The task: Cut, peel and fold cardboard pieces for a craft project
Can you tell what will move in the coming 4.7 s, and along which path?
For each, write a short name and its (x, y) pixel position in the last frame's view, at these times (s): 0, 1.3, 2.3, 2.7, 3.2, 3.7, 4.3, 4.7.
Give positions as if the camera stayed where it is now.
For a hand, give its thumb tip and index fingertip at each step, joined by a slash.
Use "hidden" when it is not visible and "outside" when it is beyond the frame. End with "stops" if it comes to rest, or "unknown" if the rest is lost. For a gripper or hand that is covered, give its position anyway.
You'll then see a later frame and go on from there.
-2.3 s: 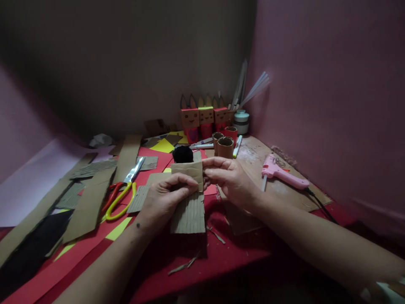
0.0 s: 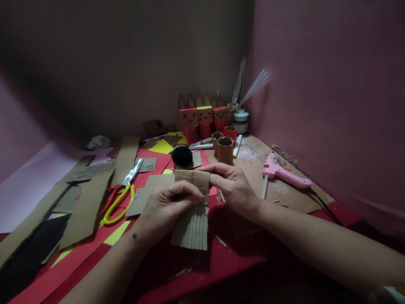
peeled corrugated cardboard strip: (192, 211) (196, 213) (194, 211) (194, 210) (197, 208) (195, 216) (197, 208) (196, 192)
left hand: (200, 199)/(200, 201) (204, 200)/(207, 203) (203, 196)/(204, 199) (203, 195)/(203, 196) (191, 176)/(191, 168) (192, 177)/(193, 191) (200, 184)/(196, 192) (198, 183)/(199, 178)
right hand: (205, 177)/(196, 173) (200, 176)/(202, 186) (200, 169)/(209, 181) (201, 167)/(213, 180) (199, 173)/(209, 183) (194, 182)/(203, 190) (198, 171)/(202, 177) (195, 184)/(192, 176)

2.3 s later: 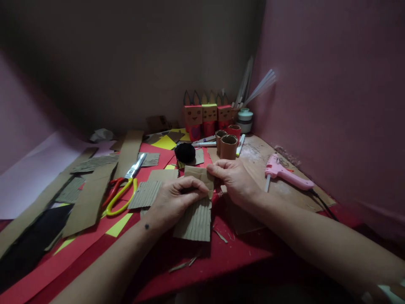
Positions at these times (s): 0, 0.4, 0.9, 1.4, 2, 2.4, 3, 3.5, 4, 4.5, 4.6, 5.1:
peeled corrugated cardboard strip: (197, 206) (196, 205) (199, 203) (197, 211) (199, 203) (199, 187) (198, 185) (203, 184) (201, 191) (200, 185) (200, 185) (196, 189)
left hand: (206, 192)/(206, 195) (206, 190)/(206, 192) (195, 171)/(194, 164) (195, 173)/(196, 186) (203, 180)/(199, 188) (201, 179)/(202, 174) (196, 181)/(200, 173) (196, 182)/(199, 175) (200, 179)/(197, 171) (201, 182)/(200, 182) (201, 182)/(200, 181) (196, 174)/(195, 185)
right hand: (204, 165)/(212, 177) (205, 162)/(216, 176) (203, 168)/(212, 179) (198, 177)/(206, 185) (202, 167)/(205, 173) (199, 180)/(195, 172) (203, 184)/(194, 170) (205, 180)/(206, 172) (211, 182)/(203, 178) (201, 179)/(199, 172) (201, 176)/(201, 179) (199, 176)/(201, 184)

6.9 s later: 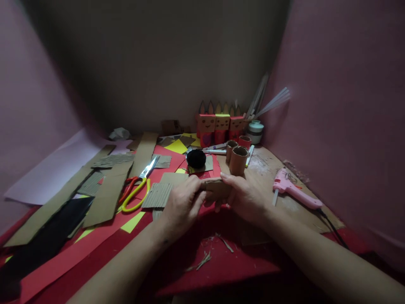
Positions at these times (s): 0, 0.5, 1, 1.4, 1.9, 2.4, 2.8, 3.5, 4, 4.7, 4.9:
peeled corrugated cardboard strip: (215, 189) (216, 187) (214, 188) (214, 187) (214, 177) (219, 182) (222, 179) (225, 189) (208, 176) (207, 186) (210, 188)
left hand: (204, 191)/(209, 193) (206, 189)/(212, 189) (203, 186)/(201, 190) (203, 186)/(205, 182) (210, 198)/(217, 195) (221, 204)/(216, 178) (214, 204)/(219, 208) (213, 206)/(226, 203) (204, 178)/(204, 168) (195, 173)/(202, 172) (197, 174)/(197, 164)
right hand: (220, 174)/(203, 185) (220, 175)/(204, 182) (221, 174)/(202, 184) (223, 171)/(204, 183) (223, 169)/(215, 170) (224, 165)/(208, 170) (230, 164)/(208, 171) (226, 166)/(208, 166) unknown

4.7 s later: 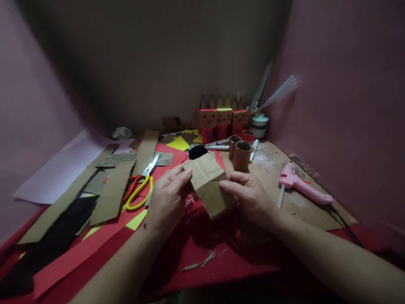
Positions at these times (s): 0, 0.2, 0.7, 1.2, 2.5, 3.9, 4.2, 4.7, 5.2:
peeled corrugated cardboard strip: (210, 183) (213, 184) (215, 189) (216, 189) (211, 179) (212, 199) (211, 199) (204, 184) (205, 189)
left hand: (197, 170)/(204, 168) (199, 171)/(199, 161) (200, 171)/(195, 158) (201, 172)/(201, 165) (208, 180)/(209, 174) (211, 191)/(212, 177) (211, 191)/(212, 177) (203, 175)/(206, 165) (196, 165)/(207, 166)
right hand: (219, 183)/(220, 190) (221, 184)/(221, 190) (221, 186)/(222, 193) (222, 187)/(221, 191) (224, 182)/(215, 180) (228, 182)/(226, 182) (227, 186)/(224, 181) (233, 160)/(220, 175) (216, 191)/(219, 193)

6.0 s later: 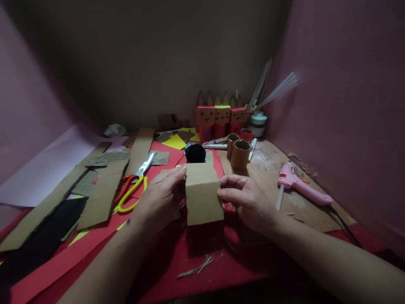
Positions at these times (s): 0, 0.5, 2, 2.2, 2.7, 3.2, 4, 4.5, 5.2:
peeled corrugated cardboard strip: (203, 193) (205, 193) (207, 185) stops
left hand: (193, 164)/(205, 174) (202, 178)/(205, 175) (205, 184)/(206, 175) (204, 184)/(206, 177) (204, 183)/(205, 179) (204, 182)/(205, 179) (193, 167)/(203, 172) (212, 186)/(209, 177) (213, 186)/(211, 180)
right hand: (216, 195)/(219, 193) (216, 198)/(215, 188) (218, 183)/(221, 175) (217, 183)/(219, 176) (216, 184)/(217, 175) (215, 185)/(214, 175) (219, 182)/(220, 170) (218, 185)/(221, 174) (215, 186)/(218, 180)

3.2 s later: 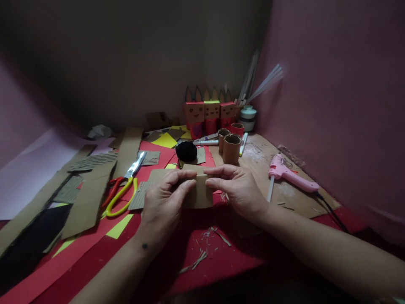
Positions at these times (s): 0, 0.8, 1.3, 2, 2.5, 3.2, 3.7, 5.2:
peeled corrugated cardboard strip: (198, 186) (195, 185) (196, 184) (197, 184) (196, 180) (197, 175) (195, 173) (201, 203)
left hand: (194, 178)/(196, 176) (181, 165)/(193, 169) (203, 182)/(199, 174) (203, 183)/(201, 177) (201, 184)/(200, 177) (203, 183)/(202, 177) (202, 182)/(198, 173) (191, 187)/(201, 177)
right hand: (205, 181)/(204, 172) (209, 178)/(210, 166) (208, 181)/(211, 170) (205, 183)/(208, 176) (209, 178)/(217, 171) (210, 181)/(218, 170) (208, 181)/(215, 170) (214, 175)/(212, 173)

